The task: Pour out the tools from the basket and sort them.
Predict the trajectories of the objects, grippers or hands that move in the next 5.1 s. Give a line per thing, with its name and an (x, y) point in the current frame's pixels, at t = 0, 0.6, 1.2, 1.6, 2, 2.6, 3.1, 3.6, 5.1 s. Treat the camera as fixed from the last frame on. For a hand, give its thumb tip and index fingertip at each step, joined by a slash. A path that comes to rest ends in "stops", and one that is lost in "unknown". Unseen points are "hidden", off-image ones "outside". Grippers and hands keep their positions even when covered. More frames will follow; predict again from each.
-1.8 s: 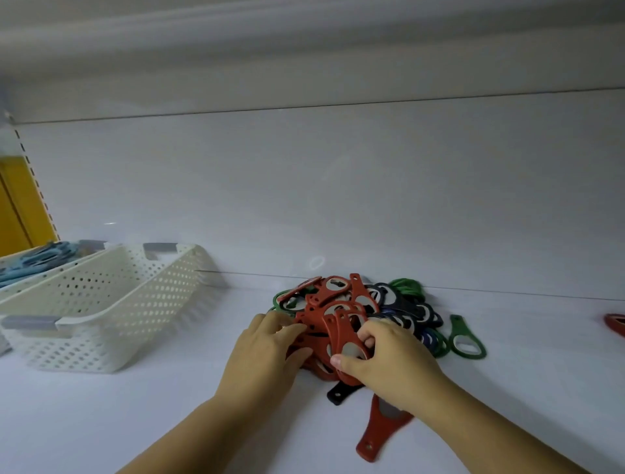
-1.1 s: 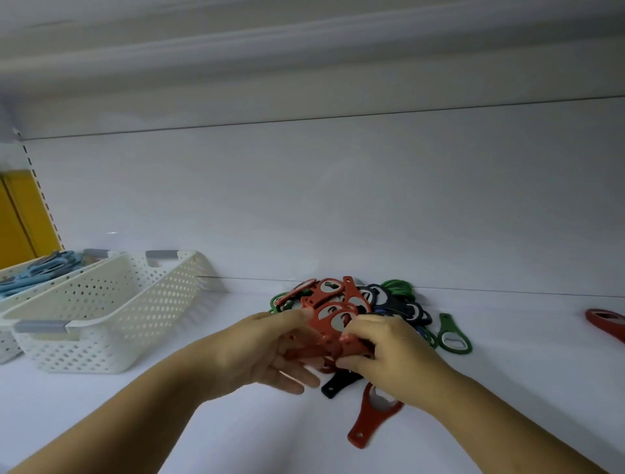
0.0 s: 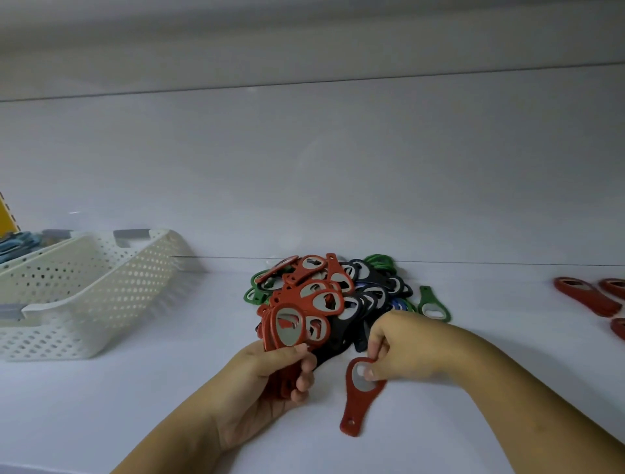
stack of red bottle openers: (283, 347) (303, 362) (360, 351) (549, 378) (599, 410) (577, 414) (594, 403) outside hidden
stack of red bottle openers: hidden (290, 331) (290, 331) (290, 331) (290, 331) (290, 331) (290, 331) (290, 331) (303, 342)
red bottle opener: (360, 394) (316, 356) hidden hidden hidden hidden hidden hidden hidden
left hand: (316, 352)/(316, 348) (335, 360)/(339, 375) (391, 341)/(401, 344) outside/(608, 364) outside (606, 439)/outside outside (598, 471)/(605, 439) (307, 347)/(291, 335)
right hand: (358, 369)/(371, 365) (322, 330)/(327, 318) (410, 362)/(415, 360) (552, 442)/(548, 438) (568, 459)/(605, 472) (569, 466)/(586, 466) (599, 466)/outside outside (312, 347)/(314, 321)

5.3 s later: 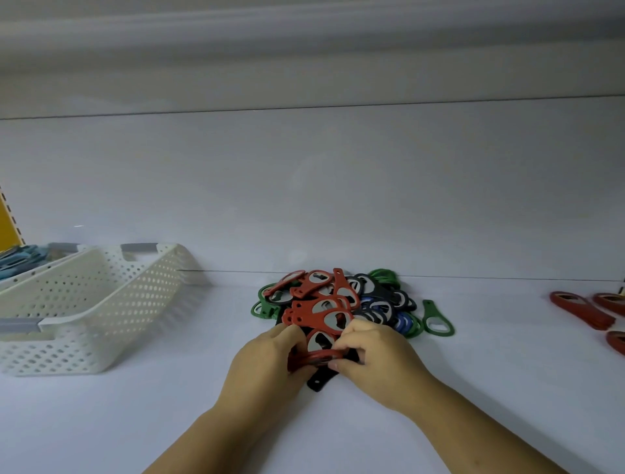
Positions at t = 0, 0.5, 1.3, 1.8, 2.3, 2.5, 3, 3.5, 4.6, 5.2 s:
stack of red bottle openers: (314, 354) (316, 359) (310, 349) (329, 347) (383, 332) (441, 347) (502, 343) (561, 372) (539, 404) (524, 345)
left hand: (319, 360)/(305, 351) (297, 393)/(310, 369) (307, 356)/(308, 330) (320, 335)/(341, 341) (394, 352)/(397, 344) (464, 386)/(464, 364) (556, 364)/(542, 356) outside/(594, 388) (574, 430)/(605, 381) (516, 365)/(501, 316)
right hand: (324, 357)/(323, 349) (335, 326)/(345, 307) (345, 334)/(343, 332) (348, 323)/(346, 319) (410, 319)/(384, 284) (431, 324)/(426, 296) (549, 390)/(544, 376) (545, 429)/(538, 414) (505, 441)/(518, 444) (535, 383)/(572, 405)

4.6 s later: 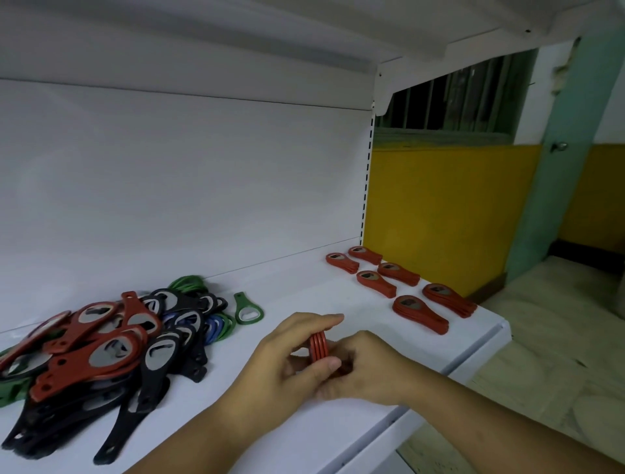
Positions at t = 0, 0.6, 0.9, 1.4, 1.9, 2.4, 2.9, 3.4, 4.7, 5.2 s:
stack of red bottle openers: (319, 350) (310, 305) (324, 269) (315, 266) stops
stack of red bottle openers: (90, 363) (90, 363) (90, 363) (90, 363) (146, 323) (122, 339) (96, 330) (29, 344) (237, 333) (321, 314)
left hand: (339, 358)/(347, 315) (304, 325)/(289, 289) (320, 353)/(324, 341) (308, 340)/(317, 338) (161, 314)/(161, 285) (130, 340)/(112, 308) (115, 320)/(89, 330) (36, 313)/(66, 310) (262, 314)/(258, 313) (357, 320)/(335, 291)
right hand: (307, 391)/(315, 387) (321, 331)/(342, 336) (330, 283)/(345, 266) (305, 265)/(322, 268) (281, 286)/(285, 296) (283, 294)/(285, 304) (283, 293)/(285, 302) (168, 315)/(170, 319) (254, 365)/(261, 351) (320, 356)/(331, 360)

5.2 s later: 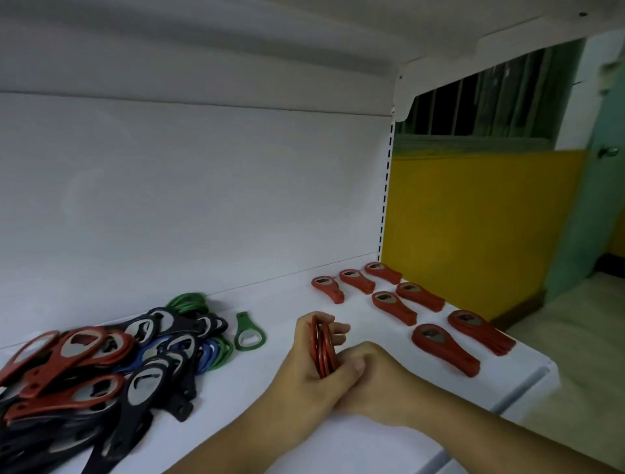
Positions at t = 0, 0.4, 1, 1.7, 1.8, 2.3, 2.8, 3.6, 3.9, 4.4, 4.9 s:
stack of red bottle openers: (323, 350) (329, 370) (315, 363) (355, 320) stops
stack of red bottle openers: (73, 354) (73, 354) (73, 354) (73, 354) (73, 354) (90, 344) (116, 335) (110, 321) (114, 317) (90, 295) (163, 277)
left hand: (364, 362)/(341, 323) (365, 396)/(356, 329) (336, 367)/(329, 340) (329, 389)/(334, 371) (322, 374)/(325, 369) (96, 360)/(88, 321) (120, 330)/(122, 318) (109, 327)/(120, 302) (88, 323)/(124, 300) (58, 312)/(80, 305) (177, 306)/(180, 291)
right hand: (320, 400)/(333, 408) (302, 412)/(310, 410) (317, 408)/(343, 408) (337, 325)/(368, 318) (314, 291)/(344, 302) (213, 338)/(212, 352) (202, 349)/(205, 366) (197, 352)/(202, 368) (198, 352)/(201, 364) (200, 349)/(202, 362) (187, 330)/(185, 325)

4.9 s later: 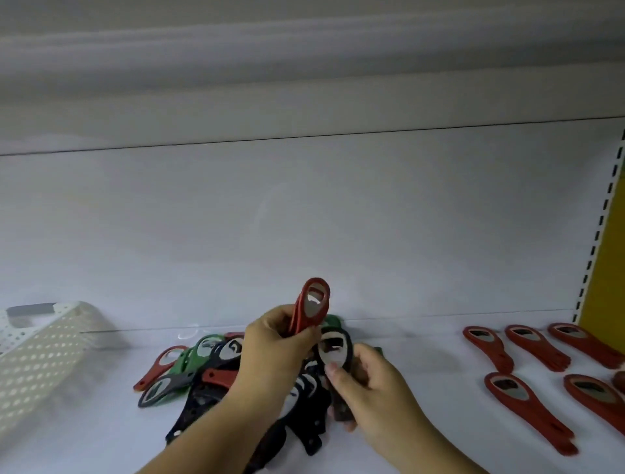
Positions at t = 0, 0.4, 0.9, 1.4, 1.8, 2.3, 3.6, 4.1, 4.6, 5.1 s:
stack of red bottle openers: (310, 308) (223, 327) (159, 358) (115, 351) (164, 368) (143, 361) (108, 371) (140, 370) (282, 416) outside
black bottle opener: (337, 369) (343, 371) (285, 341) hidden hidden hidden hidden hidden hidden hidden
red bottle opener: (221, 377) (221, 377) (221, 377) (215, 374) (183, 346) hidden hidden hidden hidden hidden
red bottle opener: (160, 366) (160, 366) (160, 366) (160, 366) hidden hidden (142, 370) (121, 360) hidden hidden
left hand: (317, 332)/(321, 319) (241, 342)/(243, 306) (163, 320)/(174, 327) (123, 314)/(126, 317) (184, 338)/(206, 331) (150, 324)/(157, 324) (45, 369)/(85, 346) (123, 313)/(149, 310) (315, 413)/(302, 385) outside
right hand: (323, 361)/(322, 357) (339, 378)/(339, 355) (284, 344)/(284, 329) (220, 374)/(217, 368) (203, 318)/(202, 296) (260, 330)/(262, 339) (144, 351)/(151, 348) (105, 343)/(107, 351) outside outside

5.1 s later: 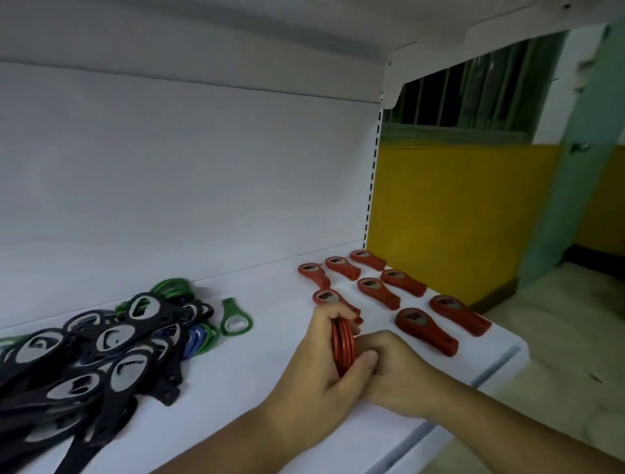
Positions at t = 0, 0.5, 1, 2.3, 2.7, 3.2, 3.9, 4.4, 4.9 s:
stack of red bottle openers: (335, 302) (335, 302) (335, 302) (335, 302) (334, 306) (326, 307) (308, 307) stops
stack of red bottle openers: (343, 346) (340, 336) (353, 350) (390, 346) (356, 338) (356, 338) (356, 338) (356, 338) hidden
pile of black, green and blue bottle openers: (98, 366) (98, 366) (98, 366) (98, 366) (98, 366) (98, 366) (98, 366) (94, 368) (71, 369)
left hand: (376, 353)/(366, 323) (373, 370)/(362, 313) (369, 393)/(365, 311) (348, 383)/(358, 382) (357, 376)/(368, 373) (353, 373)/(368, 368) (325, 341)/(340, 339) (186, 376)/(120, 321) (126, 393)/(106, 334)
right hand: (341, 384)/(357, 387) (336, 381)/(344, 390) (340, 393)/(365, 395) (398, 367)/(428, 348) (310, 296)/(343, 296) unknown

